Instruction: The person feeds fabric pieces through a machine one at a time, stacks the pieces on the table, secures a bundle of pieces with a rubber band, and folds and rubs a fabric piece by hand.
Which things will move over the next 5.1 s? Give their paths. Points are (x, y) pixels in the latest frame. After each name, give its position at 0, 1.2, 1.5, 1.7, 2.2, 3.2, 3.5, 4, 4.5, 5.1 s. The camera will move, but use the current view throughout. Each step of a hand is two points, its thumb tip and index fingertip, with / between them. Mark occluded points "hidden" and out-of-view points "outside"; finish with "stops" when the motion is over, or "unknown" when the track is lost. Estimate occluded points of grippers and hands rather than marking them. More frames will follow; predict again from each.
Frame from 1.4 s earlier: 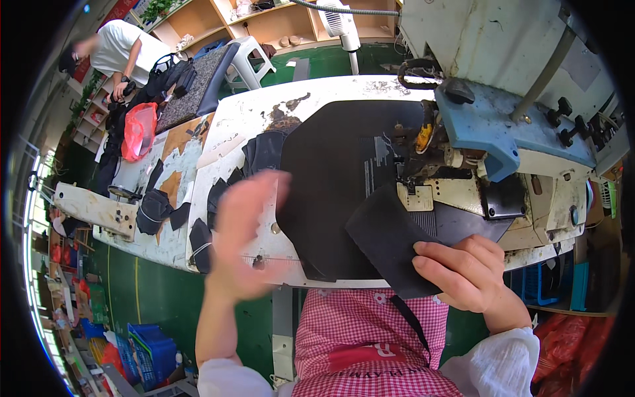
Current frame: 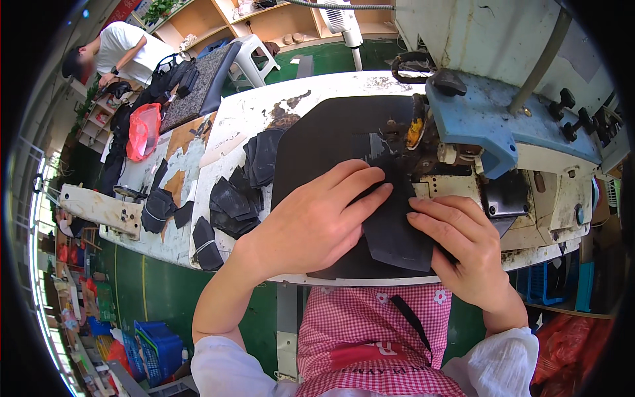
black fabric piece: (395, 218) (379, 156) (372, 138) (268, 95) (267, 156) hidden hidden hidden hidden hidden
black fabric piece: hidden hidden hidden hidden hidden (396, 237) (394, 230) (393, 208) (386, 173) (379, 138)
left hand: (346, 228)/(384, 190) (346, 184)/(381, 157) (344, 169)/(369, 141) (243, 130)/(254, 99) (260, 255)/(247, 228) (356, 224)/(389, 189) (350, 239)/(387, 195) (348, 236)/(398, 209) (344, 199)/(387, 180) (348, 175)/(376, 148)
right hand: (434, 246)/(416, 214) (346, 310)/(331, 298) (341, 273)/(339, 264) (343, 272)/(342, 261) (343, 272)/(341, 261) (427, 258)/(409, 226) (434, 256)/(412, 223) (404, 268)/(416, 222) (384, 324)/(376, 319) (320, 275)/(310, 251)

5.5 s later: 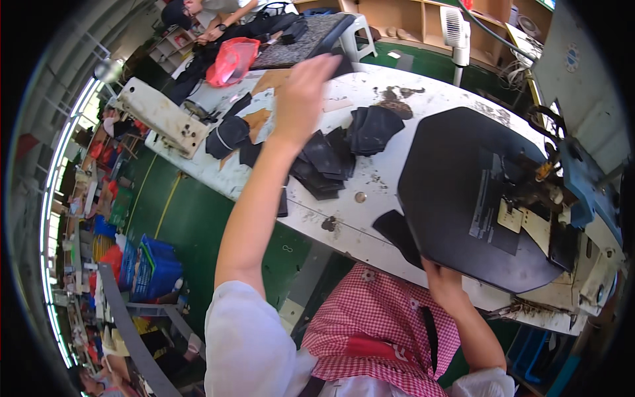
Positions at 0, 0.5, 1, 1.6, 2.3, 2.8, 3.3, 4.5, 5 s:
black fabric piece: (337, 65) (379, 129) hidden hidden hidden hidden hidden hidden hidden
black fabric piece: hidden (402, 244) (481, 258) (496, 246) (491, 237) (487, 230) (488, 209) (504, 168) (378, 159)
black fabric piece: hidden hidden hidden hidden hidden hidden hidden (483, 312) (476, 275)
left hand: (320, 84)/(334, 61) (305, 213)/(284, 172) (463, 243)/(484, 230) (443, 251)/(488, 213) (459, 223)/(490, 209) (437, 228)/(491, 214) (447, 214)/(492, 208) (458, 182)/(494, 172) (342, 165)/(367, 140)
right hand: (416, 256)/(419, 240) (423, 274)/(426, 262) (484, 293)/(497, 261) (482, 288)/(493, 266) (490, 261)/(498, 234) (484, 262)/(503, 232) (427, 326)/(424, 319) (494, 318)/(501, 309) (495, 282)/(496, 247)

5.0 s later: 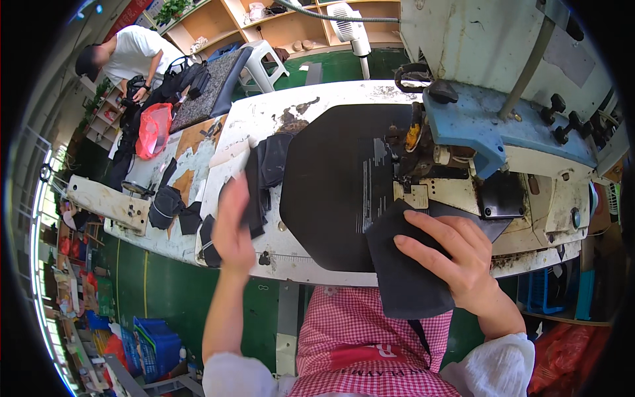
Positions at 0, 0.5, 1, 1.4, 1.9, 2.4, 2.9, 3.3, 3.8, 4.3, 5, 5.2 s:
black fabric piece: (405, 263) (396, 244) (383, 240) (382, 231) (376, 212) (389, 191) (388, 161) (367, 128) (274, 157) hidden hidden hidden
black fabric piece: hidden hidden hidden hidden hidden hidden hidden (367, 302) (397, 261) (384, 245) (378, 237) (381, 232)
left hand: (241, 210)/(250, 180) (355, 234)/(386, 191) (358, 220)/(387, 188) (347, 242)/(395, 201) (344, 218)/(390, 189) (356, 230)/(393, 198) (354, 196)/(392, 175) (339, 153)/(376, 139) (297, 285)/(295, 257) (349, 211)/(388, 190) (363, 252)/(388, 201) (355, 243)/(389, 203)
right hand: (424, 265)/(403, 234) (420, 242)/(403, 209) (416, 244)/(408, 204) (410, 249)/(409, 207) (399, 251)/(408, 212) (419, 234)/(422, 216) (361, 286)/(351, 267) (384, 312)/(368, 299) (417, 264)/(412, 251) (416, 245)/(401, 214) (407, 250)/(402, 209) (406, 253)/(405, 210)

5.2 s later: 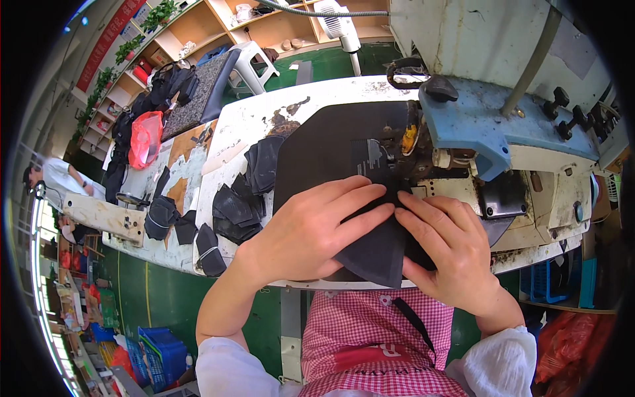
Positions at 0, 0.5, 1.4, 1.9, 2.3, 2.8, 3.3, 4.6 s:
black fabric piece: (379, 233) (382, 207) (381, 152) (252, 134) (270, 159) hidden hidden hidden
small stack of black fabric pieces: (291, 266) (291, 266) (291, 266) (291, 266) (291, 266) (261, 274) (181, 232) (199, 319)
small stack of black fabric pieces: (186, 227) (186, 227) (186, 227) (186, 227) (186, 227) (186, 227) (191, 235) (251, 292)
left hand: (353, 250)/(386, 207) (343, 227)/(384, 197) (348, 187)/(384, 169) (228, 177)/(235, 149) (293, 259)/(272, 244) (316, 252)/(295, 227) (192, 241)/(193, 211) (255, 313)/(249, 282)
right hand: (405, 257)/(403, 214) (399, 256)/(404, 218) (399, 259)/(394, 250) (394, 248)/(390, 239) (367, 257)/(358, 250) (327, 266)/(319, 253) (334, 262)/(325, 261) (249, 308)/(242, 281)

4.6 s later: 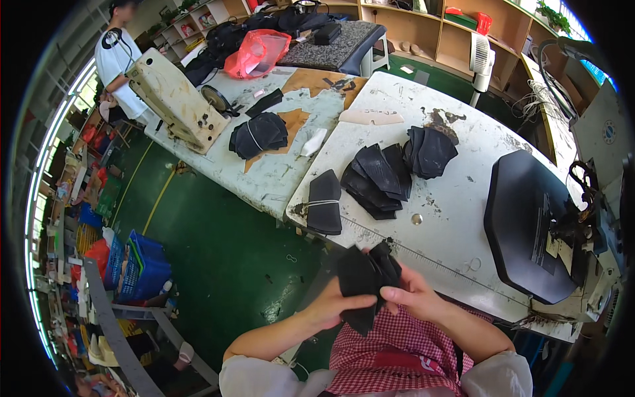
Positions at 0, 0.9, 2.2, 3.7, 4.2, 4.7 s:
small stack of black fabric pieces: (359, 286) (318, 269) (276, 182) stops
small stack of black fabric pieces: (383, 268) (332, 273) (276, 183) stops
bundle of black fabric pieces: (324, 202) (324, 202) (393, 270) hidden hidden hidden
black fabric piece: hidden hidden hidden (525, 269) (525, 261) (525, 248)
thin pale rubber band: (474, 264) (309, 267) (279, 180) stops
thin pale rubber band: (321, 202) (321, 202) (388, 277) hidden hidden hidden
left hand: (369, 291)/(367, 255) (325, 283)/(328, 258) (387, 285)/(389, 234) (511, 255)/(535, 243) (511, 243)/(539, 231) (506, 242)/(538, 237)
right hand: (383, 286)/(368, 252) (318, 298)/(304, 244) (411, 232)/(413, 230) (532, 280)/(542, 257) stops

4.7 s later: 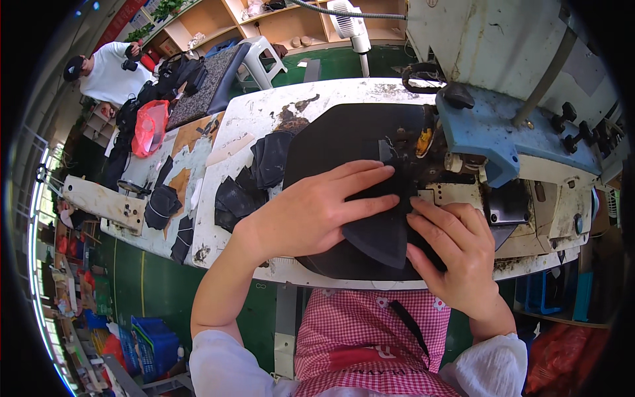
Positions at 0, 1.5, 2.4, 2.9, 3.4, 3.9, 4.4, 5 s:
bundle of black fabric pieces: hidden (308, 253) (308, 253) (308, 253) (308, 253) (308, 253) (308, 253) (323, 247)
black fabric piece: (382, 218) (387, 141) (260, 256) (284, 248) (262, 270) (251, 272) (228, 261) (240, 254)
black fabric piece: hidden hidden (404, 252) (406, 246) (420, 256) (430, 251) (430, 256) (443, 254)
left hand: (348, 223)/(395, 197) (361, 177)/(389, 150) (253, 251)/(252, 223) (286, 281)/(290, 255) (249, 284)/(250, 266) (238, 283)/(236, 266) (231, 271)/(220, 254) (367, 297)/(362, 260)
right hand: (412, 249)/(415, 219) (330, 290)/(325, 266) (430, 288)/(422, 288) (424, 270)/(417, 250) (418, 282)/(424, 245) (430, 270)/(428, 243) (428, 275)/(430, 243) (439, 262)/(439, 242)

